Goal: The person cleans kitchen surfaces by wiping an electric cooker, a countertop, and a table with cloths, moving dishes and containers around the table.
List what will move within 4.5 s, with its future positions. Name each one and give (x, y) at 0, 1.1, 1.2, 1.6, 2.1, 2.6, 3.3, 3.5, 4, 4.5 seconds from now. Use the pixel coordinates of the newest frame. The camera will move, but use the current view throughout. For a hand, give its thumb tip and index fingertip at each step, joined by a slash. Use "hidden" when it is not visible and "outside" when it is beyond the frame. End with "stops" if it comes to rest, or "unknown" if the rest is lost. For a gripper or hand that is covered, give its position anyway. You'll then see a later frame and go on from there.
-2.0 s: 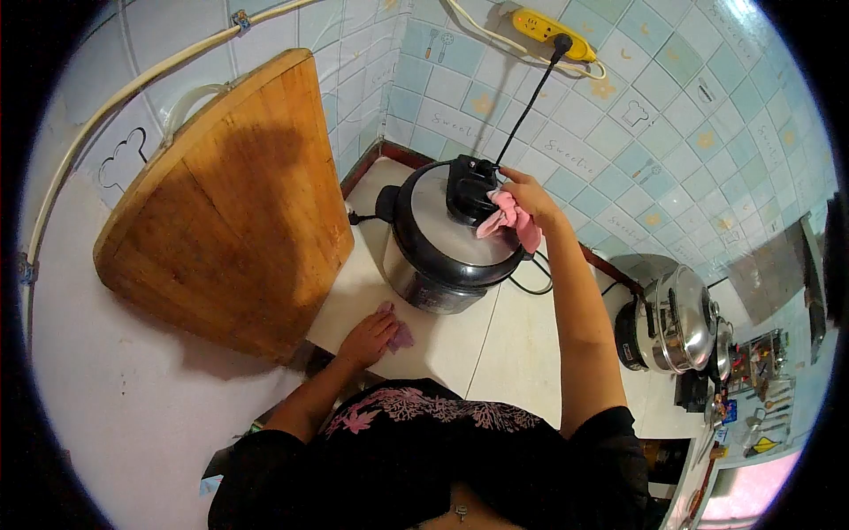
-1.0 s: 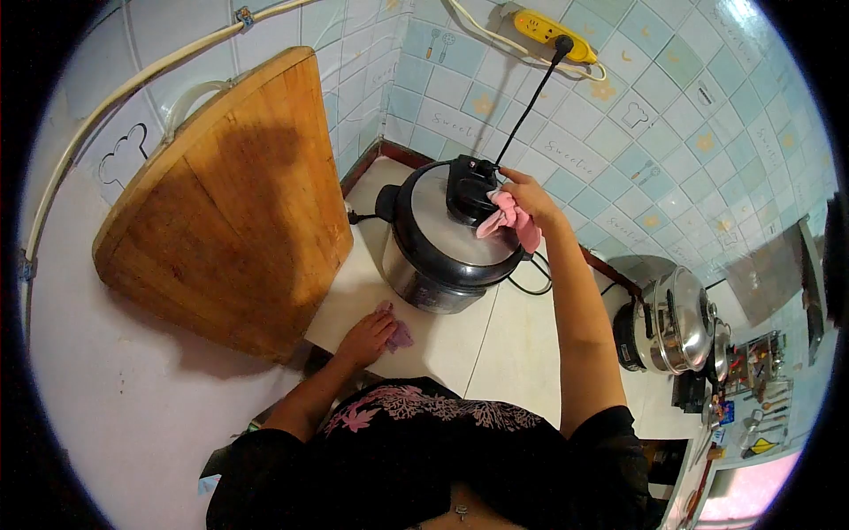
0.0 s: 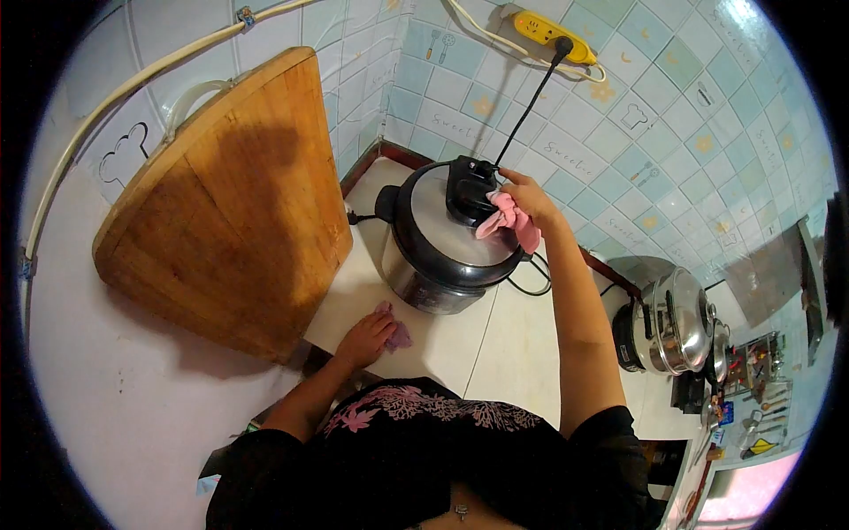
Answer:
pink cloth: (511, 219) (510, 219) (510, 219) (534, 225) (538, 343) (570, 384) outside outside outside outside
purple cloth: (394, 330) (394, 330) (395, 331) (397, 332) (404, 330) (506, 370) (619, 435) (637, 444) (652, 427) (639, 488)
left hand: (384, 341)/(394, 327) (383, 342)/(393, 324) (385, 342)/(393, 326) (385, 342)/(396, 326) (394, 341)/(402, 325) (501, 387)/(508, 367) (607, 443)/(624, 434) (627, 449)/(640, 446) (647, 430)/(658, 423) (628, 494)/(630, 492)
right hand: (502, 188)/(498, 171) (502, 188)/(498, 174) (503, 190)/(500, 172) (531, 193)/(524, 172) (556, 320)/(552, 323) (566, 398)/(568, 387) outside/(592, 529) outside outside outside

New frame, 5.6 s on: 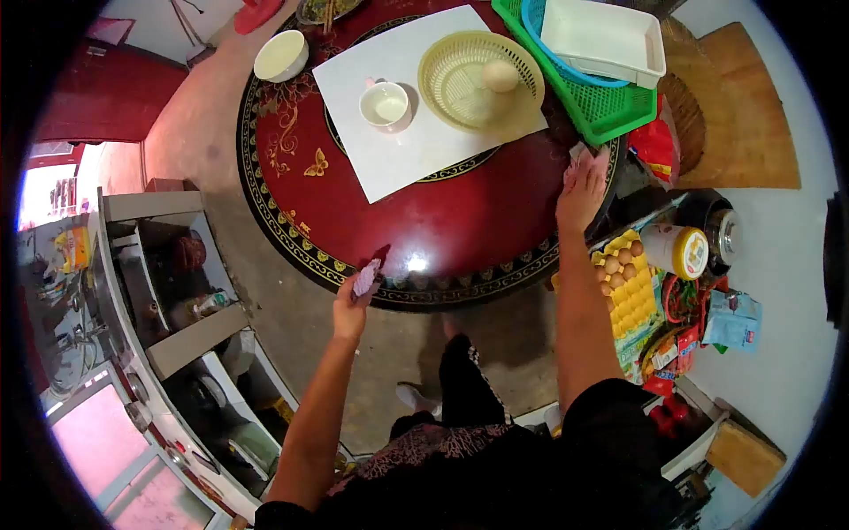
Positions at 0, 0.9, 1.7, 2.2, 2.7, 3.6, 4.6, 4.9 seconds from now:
pink cloth: (585, 166) (462, 235) (360, 77) (458, 128) (485, 164) hidden hidden (525, 231)
purple cloth: (366, 277) (329, 203) (354, 125) (354, 178) (345, 238) hidden hidden (239, 191)
pink mug: (386, 106) (386, 106) (391, 124) (391, 136) (355, 157) hidden hidden (327, 56)
left hand: (371, 289)/(363, 274) (318, 181)/(329, 184) (356, 106)/(362, 101) (356, 156)/(359, 152) (332, 199)/(338, 203) unknown
right hand: (573, 175)/(585, 158) (453, 257)/(459, 234) (359, 87)/(361, 76) (461, 133)/(471, 127) (483, 175)/(484, 152) (535, 263)/(543, 234) (530, 259)/(538, 254) (524, 242)/(537, 230)

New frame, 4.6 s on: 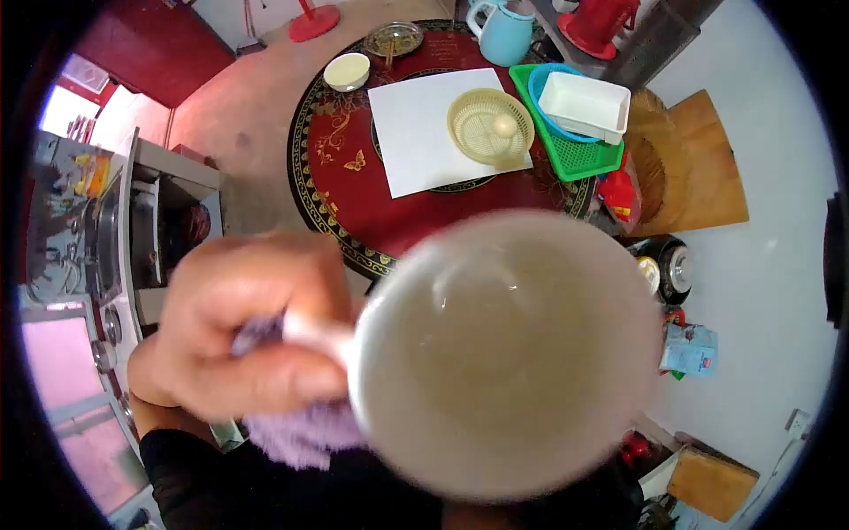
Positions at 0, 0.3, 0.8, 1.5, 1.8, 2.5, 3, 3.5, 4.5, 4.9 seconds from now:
pink cloth: hidden (506, 231) (502, 188) (540, 170) (580, 189) (457, 199) (366, 185) (352, 203) (375, 227) (307, 102)
purple cloth: (300, 421) (379, 123) (439, 92) (444, 100) (437, 100) (344, 202) (240, 215) (256, 165) (287, 111) (265, 90)
pink mug: (504, 355) (433, 82) (455, 67) (464, 78) stops
left hand: (347, 394)/(318, 350) (392, 75)/(385, 98) (435, 70)/(433, 83) (446, 80)/(445, 90) (435, 80)/(436, 84) (338, 184)/(348, 184) (236, 200)/(245, 201) (253, 151)/(264, 152) (293, 99)/(299, 105) (273, 79)/(277, 86)
right hand: (507, 249)/(514, 250) (504, 237)/(515, 232) (501, 203)/(511, 187) (531, 179)/(539, 166) (571, 194)/(583, 183) (463, 209)/(463, 199) (361, 193)/(376, 182) (339, 210)/(350, 196) (374, 218)/(390, 226) (294, 111)/(306, 100)

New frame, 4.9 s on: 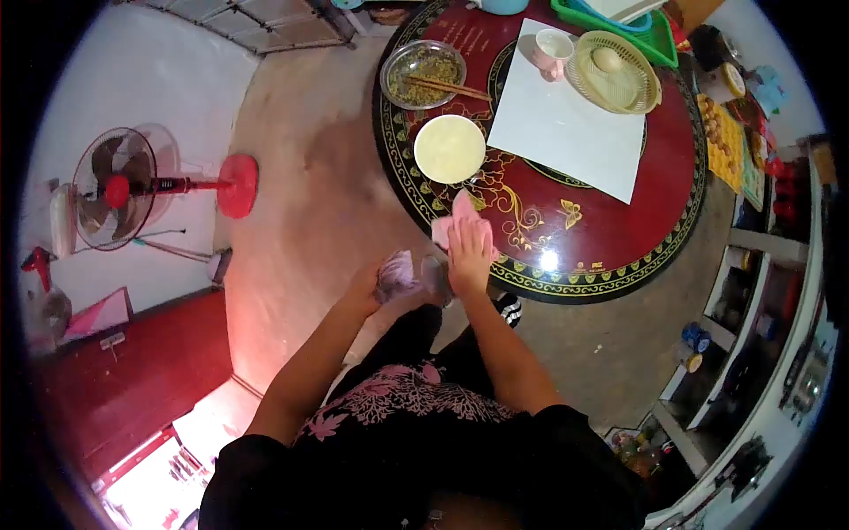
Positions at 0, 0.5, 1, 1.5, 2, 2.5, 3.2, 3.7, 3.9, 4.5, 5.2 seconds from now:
pink cloth: (462, 227) (537, 258) (471, 195) (487, 192) (569, 168) (603, 169) (532, 194) (498, 192) (500, 186) (496, 193) (488, 200)
purple cloth: (397, 276) (403, 220) (420, 189) (435, 182) (514, 156) (553, 151) (516, 215) (484, 205) (485, 201) (482, 209) (470, 217)
white bowl of pale liquid: (450, 148) (450, 148) (450, 150) (466, 144) (549, 123) (585, 123) (586, 122) (586, 122) (586, 122) (586, 122) hidden
blue plastic colander: (613, 16) (613, 16) (613, 16) (613, 16) (613, 16) (613, 16) (613, 16) (604, 2) outside outside (621, 148)
white rectangular tray: (624, 7) (624, 7) (624, 7) (624, 7) (624, 7) (624, 7) (624, 7) (624, 7) outside outside outside
left hand: (388, 255)/(402, 254) (403, 203)/(406, 184) (428, 169)/(424, 129) (447, 161)/(442, 122) (524, 138)/(522, 102) (564, 134)/(560, 101) (534, 188)/(527, 193) (497, 180)/(482, 188) (500, 176)/(485, 186) (494, 181)/(481, 188) (486, 188)/(479, 188)
right hand: (460, 250)/(460, 226) (551, 246)/(555, 244) (480, 175)/(480, 138) (498, 172)/(500, 135) (577, 151)/(580, 116) (605, 151)/(606, 124) (597, 109)/(590, 111) (634, 31)/(632, 24) (632, 12)/(637, 11) outside (622, 207)/(617, 201)

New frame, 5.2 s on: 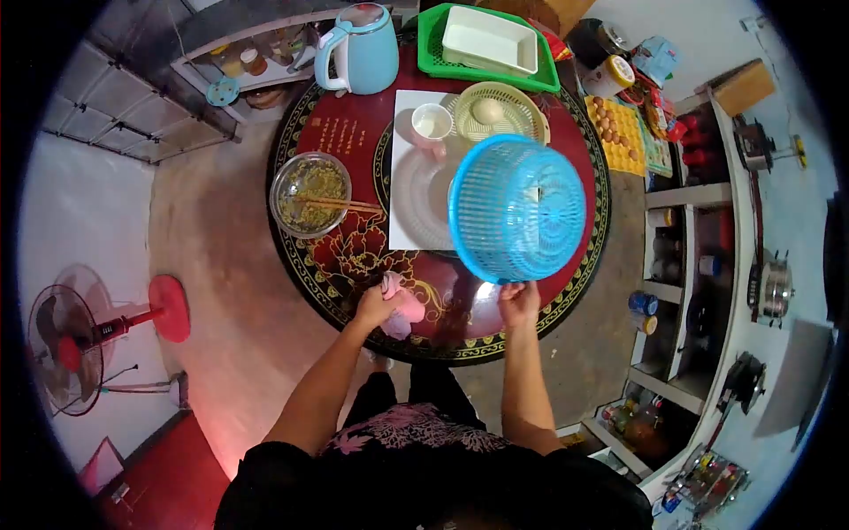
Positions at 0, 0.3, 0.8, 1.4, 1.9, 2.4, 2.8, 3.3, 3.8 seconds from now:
pink cloth: (406, 303) (371, 349) (360, 359) (432, 295) (423, 309) (423, 305) (407, 326) (383, 308) (360, 271)
purple cloth: (395, 325) (364, 371) (357, 381) (422, 320) (415, 331) (414, 327) (394, 348) (290, 361) (293, 255)
blue plastic colander: (517, 209) (479, 219) (481, 218) (469, 217) stops
beige colander with a bun: (500, 115) (500, 115) (500, 115) (500, 115) (506, 117) (516, 192) (500, 209) stops
left hand: (400, 295)/(395, 293) (363, 337)/(362, 339) (351, 351)/(349, 351) (422, 285)/(420, 284) (414, 297)/(410, 309) (410, 293)/(407, 303) (396, 311)/(396, 316) (289, 324)/(311, 330) (291, 231)/(298, 234)
right hand: (530, 269)/(525, 265) (499, 277)/(489, 271) (497, 276)/(491, 270) (535, 262)/(527, 265) (536, 148)/(530, 157) (568, 218)/(563, 227) (528, 286)/(521, 290) (381, 315)/(390, 305) (360, 289)/(367, 268)

